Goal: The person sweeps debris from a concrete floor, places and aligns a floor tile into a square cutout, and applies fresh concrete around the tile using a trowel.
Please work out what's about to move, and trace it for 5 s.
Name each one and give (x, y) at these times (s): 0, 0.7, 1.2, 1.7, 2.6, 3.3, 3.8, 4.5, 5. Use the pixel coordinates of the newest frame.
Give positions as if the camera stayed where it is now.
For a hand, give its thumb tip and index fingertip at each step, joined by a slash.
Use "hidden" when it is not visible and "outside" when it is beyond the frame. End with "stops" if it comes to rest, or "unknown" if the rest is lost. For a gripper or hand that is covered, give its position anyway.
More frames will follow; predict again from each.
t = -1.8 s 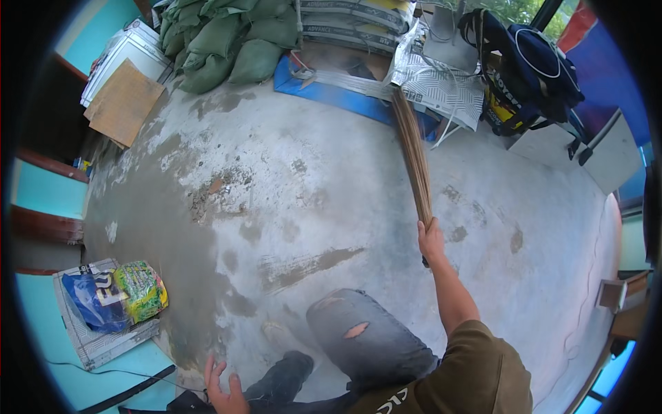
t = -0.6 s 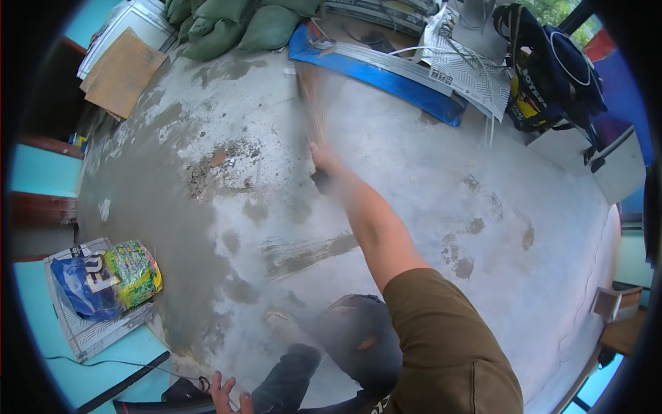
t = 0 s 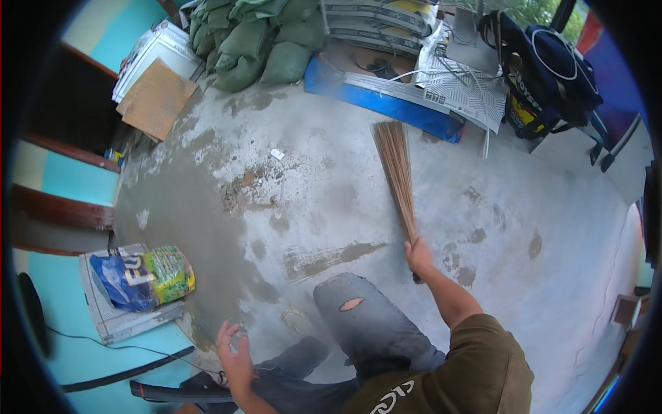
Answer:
stick broom: (400, 186) (333, 119) (324, 114) (313, 117) (280, 107) (249, 99) (283, 115) (254, 135) (222, 123)
left hand: (244, 339)/(238, 329) (338, 263)/(327, 239) (348, 194)/(349, 179) (320, 128)/(320, 120) (229, 154)/(228, 156) (229, 158)/(227, 158) (233, 159)/(231, 160) (239, 155)/(237, 156) (233, 151)/(232, 152)
right hand: (406, 242)/(417, 242) (352, 160)/(366, 156) (337, 158)/(349, 158) (343, 162)/(357, 156) (316, 122)/(324, 115) (281, 100)/(287, 92) (311, 119)/(316, 110) (289, 139)/(293, 130) (245, 124)/(245, 113)

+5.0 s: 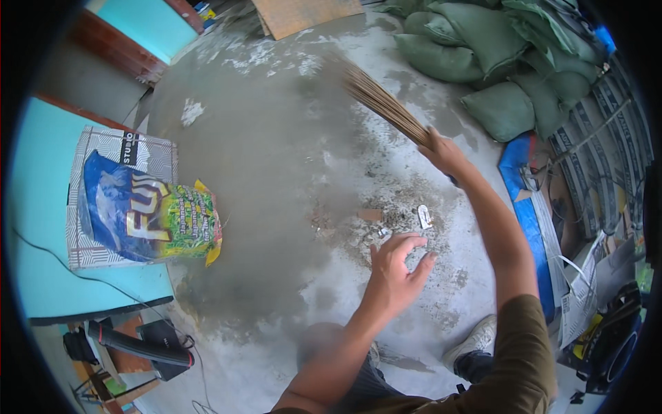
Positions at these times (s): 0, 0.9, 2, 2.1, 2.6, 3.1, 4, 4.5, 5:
stick broom: (391, 111) (446, 125) (456, 183) (472, 197) (441, 266) (504, 270) (462, 351) (408, 326) (398, 338)
left hand: (430, 256)/(421, 244) (425, 244)/(417, 232) (421, 230)/(413, 222) (425, 226)/(416, 219) (482, 239)/(474, 231) (468, 369)/(470, 348) outside outside outside
right hand: (421, 148)/(428, 128) (487, 193)/(495, 167) (487, 263)/(498, 257) (485, 282)/(497, 278) (403, 318)/(421, 313) (487, 305)/(501, 296) (422, 386)/(443, 377) (356, 355)/(379, 352) (357, 381)/(379, 374)

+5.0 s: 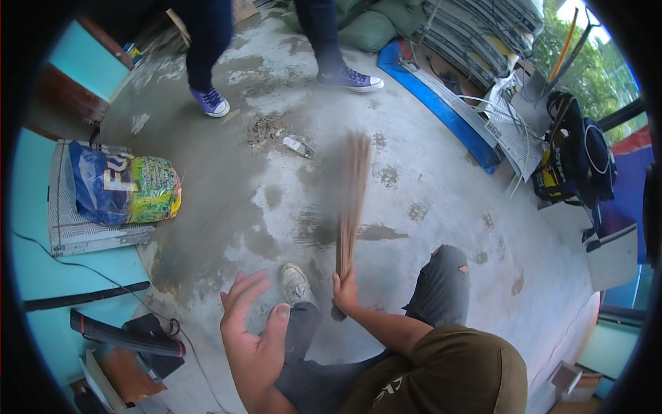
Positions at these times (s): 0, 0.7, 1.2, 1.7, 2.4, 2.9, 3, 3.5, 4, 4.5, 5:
stick broom: (351, 212) (315, 179) (341, 183) (239, 158) (262, 220) (284, 176) (288, 192) (315, 194) (505, 279) (535, 377) (565, 241)
left hand: (274, 308)/(265, 285) (274, 315)/(261, 291) (291, 310)/(273, 285) (281, 310)/(265, 286) (299, 292)/(284, 269) (337, 285)/(322, 260) (347, 269)/(332, 246) (320, 329)/(311, 310) (280, 365)/(271, 343) (425, 302)/(396, 302) (325, 19)/(332, 56)
right hand: (335, 276)/(353, 262) (313, 236)/(330, 219) (343, 240)/(356, 227) (238, 170)/(245, 172) (308, 271)/(312, 254) (343, 208)/(350, 193) (352, 221)/(361, 208) (400, 251)/(422, 231) (512, 363)/(518, 362) (523, 403)/(520, 411) (558, 294)/(554, 307)

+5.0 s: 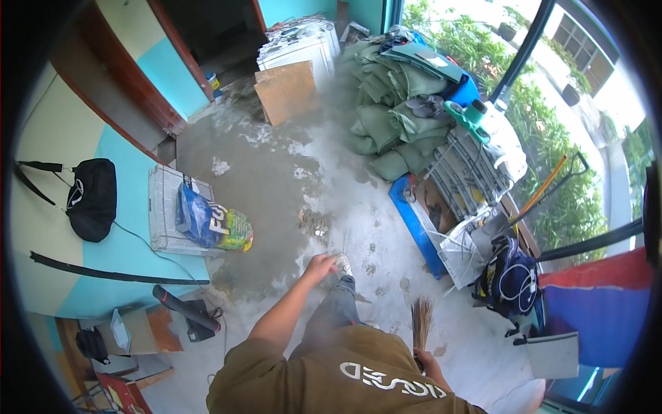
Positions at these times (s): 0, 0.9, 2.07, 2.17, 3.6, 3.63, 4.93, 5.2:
stick broom: (420, 329) (370, 141) (322, 67) (317, 72) (321, 66) stops
square floor tile with orange back: (288, 94) (288, 94) (288, 94) (288, 94) (287, 101) (287, 101) (218, 135) (195, 135)
square floor tile with orange back: (262, 77) (262, 77) (262, 77) (262, 77) (268, 75) (267, 75) (222, 63) (203, 68)
left hand: (334, 260)/(335, 266) (284, 208)/(285, 213) (240, 111)/(243, 114) (243, 122)/(245, 123) (259, 93)/(258, 93) (260, 94)/(259, 93) (213, 110)/(215, 110) (184, 123)/(184, 123)
right hand: (413, 350)/(413, 356) (381, 152)/(382, 159) (331, 57)/(327, 57) (328, 62)/(324, 62) (285, 71)/(285, 68) (285, 71)/(285, 68) (234, 56)/(239, 54) (213, 58)/(218, 56)

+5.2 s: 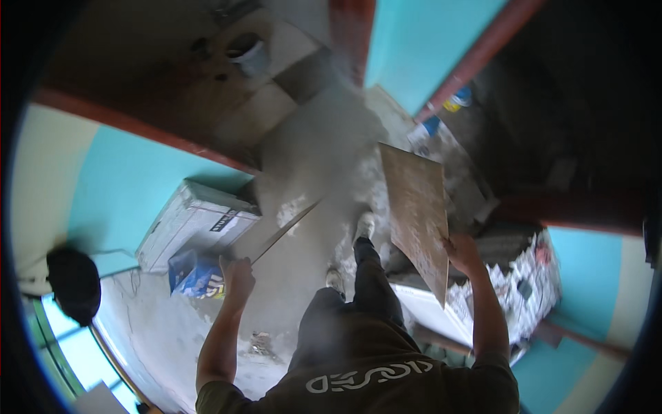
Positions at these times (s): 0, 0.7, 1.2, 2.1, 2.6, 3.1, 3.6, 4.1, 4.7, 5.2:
square floor tile with orange back: (277, 236) (299, 291) (343, 331) (336, 294) (316, 277) (285, 263) (288, 261) (304, 265) (309, 268) (311, 289)
square floor tile with orange back: (416, 215) hidden hidden (348, 140) (326, 161) (339, 173) (333, 166) (293, 147) (283, 154) (303, 161)
left hand: (246, 272)/(250, 268) (306, 301)/(302, 297) (344, 339)/(341, 338) (349, 325)/(351, 329) (317, 316)/(317, 327) (282, 305)/(281, 313) (282, 303)/(282, 310) (303, 303)/(304, 310) (310, 298)/(311, 304) (307, 293)/(310, 299)
right hand: (443, 240)/(450, 244) (275, 198)/(276, 193) (291, 266)/(288, 261) (359, 122)/(365, 118) (350, 185)/(352, 186) (339, 212)/(343, 212) (337, 199)/(340, 198) (314, 164)/(319, 160) (302, 143)/(311, 144) (334, 142)/(335, 143)

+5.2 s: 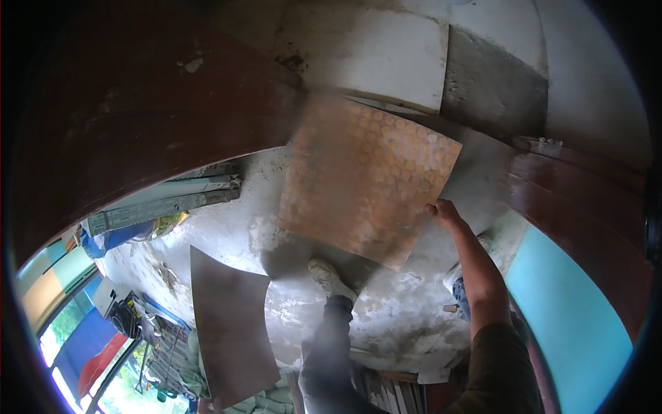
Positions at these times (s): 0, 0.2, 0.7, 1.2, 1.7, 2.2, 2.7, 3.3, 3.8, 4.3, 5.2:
square floor tile with orange back: (233, 329) (231, 326) (231, 321) (231, 326) (228, 304) (234, 292) (232, 288) (235, 307) (265, 391) (410, 354) (439, 196)
square floor tile with orange back: (364, 180) (361, 177) (365, 175) (361, 181) (365, 178) (364, 178) (364, 177) (384, 218) stops
left hand: (212, 399)/(212, 400) (218, 397)/(217, 400) (220, 394)/(218, 398) (217, 391)/(217, 394) (210, 383)/(207, 387) (203, 380)/(200, 381) (200, 379)/(197, 378) (203, 379)/(200, 378) outside (287, 382)/(289, 382) (370, 142)/(361, 141)
right hand: (428, 205)/(429, 202) (426, 195)/(428, 194) (427, 188)/(427, 191) (403, 247)/(411, 249) (396, 243)/(385, 250) (404, 246)/(387, 245) (406, 244)/(391, 242) (342, 292)/(355, 279) (361, 363)/(361, 358) (453, 383)/(455, 380) (495, 183)/(499, 177)

